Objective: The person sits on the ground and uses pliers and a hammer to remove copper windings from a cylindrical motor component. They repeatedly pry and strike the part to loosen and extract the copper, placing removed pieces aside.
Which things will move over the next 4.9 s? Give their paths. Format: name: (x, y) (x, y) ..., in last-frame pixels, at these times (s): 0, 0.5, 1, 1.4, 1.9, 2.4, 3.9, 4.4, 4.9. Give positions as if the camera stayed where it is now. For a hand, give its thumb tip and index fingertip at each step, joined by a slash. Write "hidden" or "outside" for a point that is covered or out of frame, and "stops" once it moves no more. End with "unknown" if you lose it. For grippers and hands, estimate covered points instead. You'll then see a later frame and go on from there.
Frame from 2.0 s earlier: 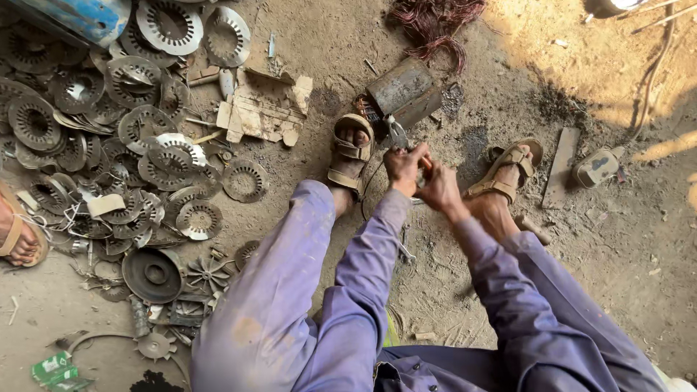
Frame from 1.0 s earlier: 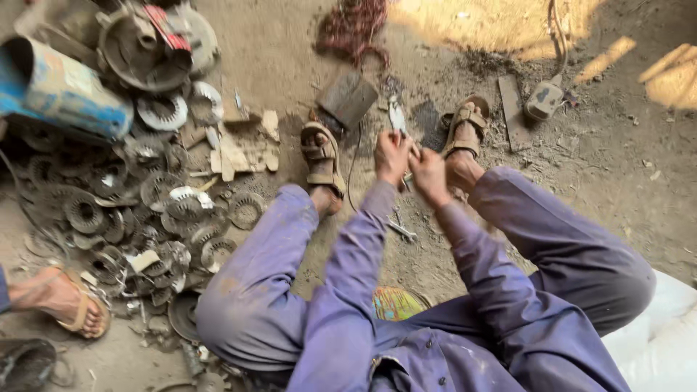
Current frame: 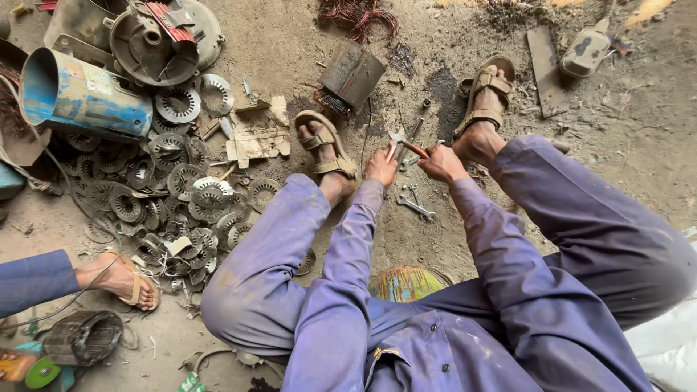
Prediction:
cylindrical motor stator with copper windings: (351, 78) (351, 78) (348, 75) (351, 81) (359, 127) (355, 120) (346, 103) stops
red-handled pliers: (400, 144) (398, 170) (398, 170) (398, 170) (398, 170) (398, 170) (382, 117) (381, 118) (376, 126)
left hand: (397, 159)/(390, 156) (358, 141)/(350, 136) (330, 129)/(318, 126) (343, 130)/(329, 124) (330, 147)/(316, 146) (324, 124)/(316, 127) (390, 141)/(385, 144) (409, 137)/(377, 129) (377, 140)/(365, 144)
right hand: (416, 161)/(421, 159) (403, 142)/(409, 139) (370, 64)/(374, 63) (367, 59)/(368, 64) (366, 96)/(381, 107) (407, 123)/(419, 132) (395, 127)/(384, 136) (402, 133)/(381, 127) (374, 153)/(366, 145)

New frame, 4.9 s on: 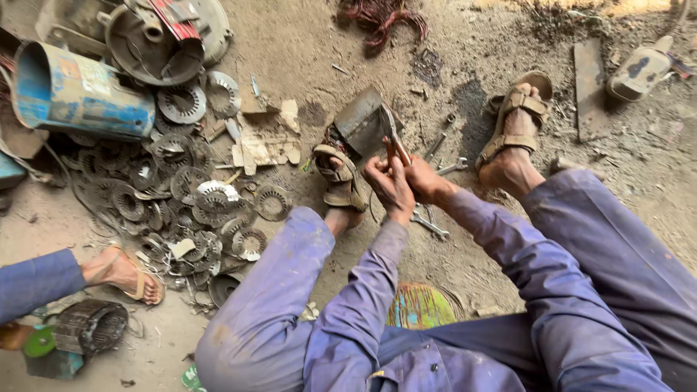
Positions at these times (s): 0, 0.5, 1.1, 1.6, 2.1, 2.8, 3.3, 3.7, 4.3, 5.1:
red-handled pliers: (393, 136) (395, 126) (408, 132) (395, 126) (396, 118) (397, 123) (397, 130) (398, 125) (396, 129) (397, 132)
left hand: (395, 158)/(381, 158) (406, 141)/(405, 145) (422, 122)/(419, 130) (411, 124)/(411, 125) (413, 132)/(408, 125) (417, 124)/(408, 138) (418, 134)/(415, 133) (426, 135)/(417, 129) (422, 128)/(402, 140) (419, 130)/(411, 135)
right hand: (389, 169)/(381, 158) (399, 157)/(408, 147) (414, 178)/(410, 161) (409, 178)/(410, 170) (406, 174)/(403, 170) (423, 175)/(427, 153) (434, 167)/(438, 155) (422, 180)/(416, 157) (423, 153)/(434, 141) (430, 165)/(437, 157)

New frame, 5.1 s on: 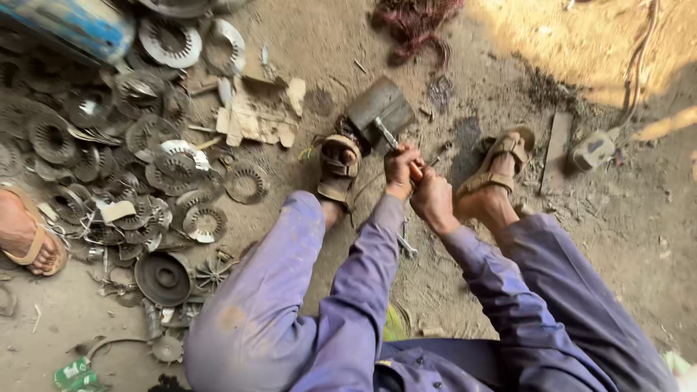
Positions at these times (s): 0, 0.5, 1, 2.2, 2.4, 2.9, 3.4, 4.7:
red-handled pliers: (394, 144) (388, 144) (386, 138) (379, 134) (378, 134) (378, 136) (371, 136) (377, 133)
left hand: (421, 148)/(412, 150) (406, 162)/(402, 147) (417, 139)/(399, 150) (378, 148)/(374, 151) (380, 143)/(375, 148) (408, 139)/(364, 145) (391, 143)/(383, 147) (391, 138)/(378, 155)
right hand: (417, 183)/(424, 177) (402, 177)/(410, 169) (405, 183)/(416, 156) (411, 157)/(380, 157) (408, 167)/(375, 154) (408, 167)/(369, 154) (394, 185)/(388, 178) (407, 172)/(369, 162)

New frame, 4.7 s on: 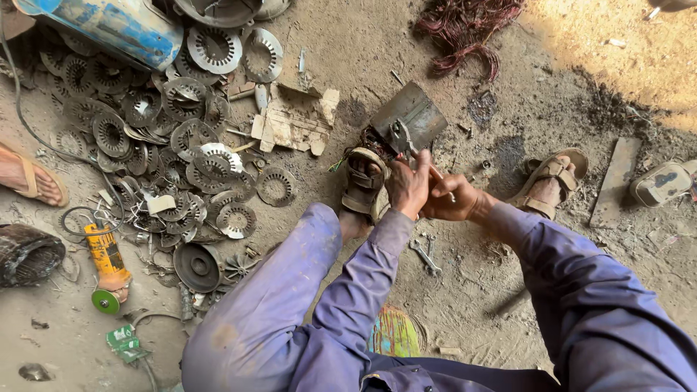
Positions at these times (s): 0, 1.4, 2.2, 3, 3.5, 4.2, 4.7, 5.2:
red-handled pliers: (409, 148) (409, 164) (412, 148) (409, 158) (411, 149) stops
left hand: (425, 153)/(410, 168) (412, 167)/(405, 179) (408, 147)/(410, 160) (435, 181)/(431, 168) (450, 162)/(431, 160) (436, 163)/(425, 167) (431, 163)/(421, 162) (435, 165)/(427, 165)
right hand: (436, 195)/(398, 179) (441, 200)/(440, 205) (438, 193)/(408, 175) (423, 199)/(420, 171) (422, 180)/(442, 154) (431, 189)/(445, 183) (431, 184)/(441, 191) (427, 215)/(419, 193)

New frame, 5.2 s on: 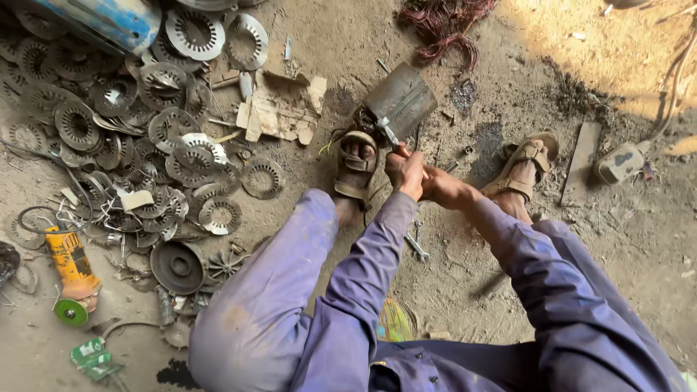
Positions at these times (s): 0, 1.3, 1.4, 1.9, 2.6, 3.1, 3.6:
red-handled pliers: (393, 139) (400, 132) (410, 124) (413, 120) (408, 124) (399, 135) (407, 140)
left hand: (420, 153)/(412, 153) (432, 149)/(428, 151) (443, 139)/(428, 145) (450, 126)/(429, 139) (439, 142)/(407, 145) (415, 161)/(417, 140) (433, 153)/(427, 164)
right hand: (415, 201)/(406, 180) (408, 175)/(411, 171) (423, 167)/(417, 164) (442, 156)/(431, 160) (425, 173)/(409, 151) (414, 178)/(423, 146) (417, 180)/(415, 164)

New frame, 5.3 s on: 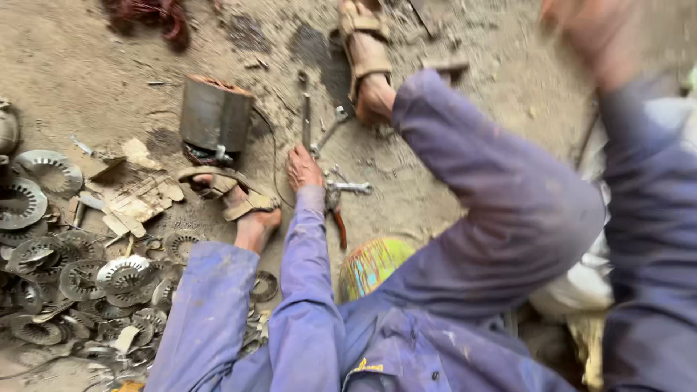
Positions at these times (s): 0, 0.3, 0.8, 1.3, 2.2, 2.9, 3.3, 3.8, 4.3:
long steel chisel rod: (306, 125) (313, 148) (304, 82) (288, 60) (278, 72) (333, 76) (325, 159) (312, 162) hidden
metal hammer: (446, 69) (446, 69) (527, 29) (621, 96) (611, 76) (589, 45) outside outside outside
left hand: (313, 153)/(298, 140) (320, 164)/(311, 161) (303, 66)/(311, 63) (292, 35)/(294, 31) (285, 47)/(289, 57) (342, 50)/(346, 56) (336, 129)/(332, 127) (279, 138)/(269, 122) (319, 68)/(305, 48)

